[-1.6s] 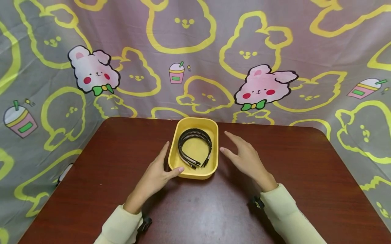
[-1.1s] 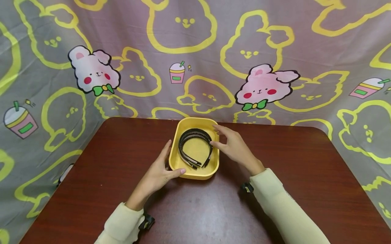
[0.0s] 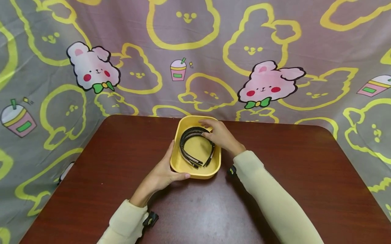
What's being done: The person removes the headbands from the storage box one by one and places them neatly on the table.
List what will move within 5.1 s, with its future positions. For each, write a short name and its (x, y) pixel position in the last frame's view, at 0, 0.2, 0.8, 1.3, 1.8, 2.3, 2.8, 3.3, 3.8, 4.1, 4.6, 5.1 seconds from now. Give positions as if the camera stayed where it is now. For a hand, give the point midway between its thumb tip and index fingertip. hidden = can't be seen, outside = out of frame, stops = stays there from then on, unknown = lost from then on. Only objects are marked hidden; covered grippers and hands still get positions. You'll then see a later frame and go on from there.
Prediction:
thin black headband: (197, 144) (197, 144) (197, 144) (197, 144) (197, 144) (197, 143) (197, 143) (199, 140) (209, 137) (217, 135) (229, 133) (237, 134)
right hand: (200, 128) (199, 128) (199, 128) (199, 128) (200, 128) (200, 128) (199, 127) (202, 125) (212, 122) (222, 121) (234, 118) (241, 120)

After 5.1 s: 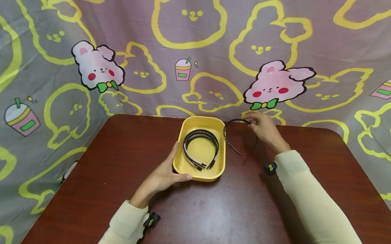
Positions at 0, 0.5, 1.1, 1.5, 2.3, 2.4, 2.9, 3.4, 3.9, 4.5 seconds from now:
right hand: (247, 121) (250, 124) (252, 128) (252, 129) (253, 130) (252, 130) (252, 128) (245, 122) (234, 122) (221, 126)

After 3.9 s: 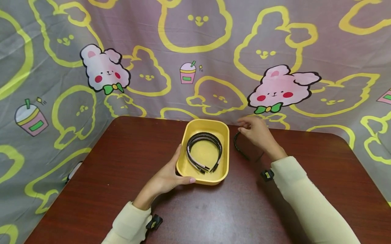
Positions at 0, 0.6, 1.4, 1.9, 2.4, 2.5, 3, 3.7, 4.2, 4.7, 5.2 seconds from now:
black toothed headband: (204, 150) (204, 150) (204, 150) (204, 150) (204, 150) (204, 150) (204, 149) (205, 148) (206, 145) (213, 142) (223, 141)
right hand: (238, 125) (225, 129) (213, 132) (209, 133) (207, 133) (207, 133) (206, 133) (207, 133) (210, 128) (215, 124) (227, 123)

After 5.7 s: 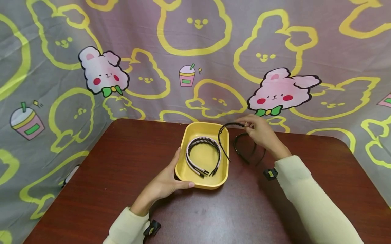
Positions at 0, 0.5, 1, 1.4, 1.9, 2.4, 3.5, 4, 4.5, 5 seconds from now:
black toothed headband: (237, 142) (252, 143) (267, 145) (275, 149) (280, 151) (283, 153) stops
right hand: (241, 125) (257, 126) (272, 129) (279, 132) (283, 135) (287, 137) (287, 139) (286, 139) (287, 140) (285, 135)

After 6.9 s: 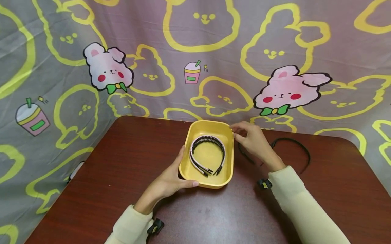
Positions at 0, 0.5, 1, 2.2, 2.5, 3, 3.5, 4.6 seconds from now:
right hand: (232, 131) (220, 134) (214, 135) (208, 136) (208, 137) (209, 136) (209, 135) (211, 131)

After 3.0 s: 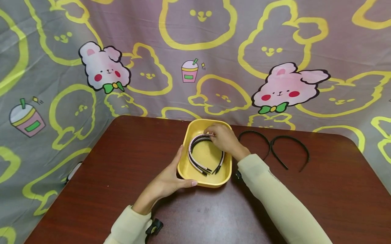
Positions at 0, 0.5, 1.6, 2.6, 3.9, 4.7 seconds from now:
pale pink headband: (206, 151) (206, 151) (208, 148) (223, 141) (275, 147) (304, 155)
right hand: (207, 135) (208, 134) (209, 130) (225, 123) (277, 128) (308, 137)

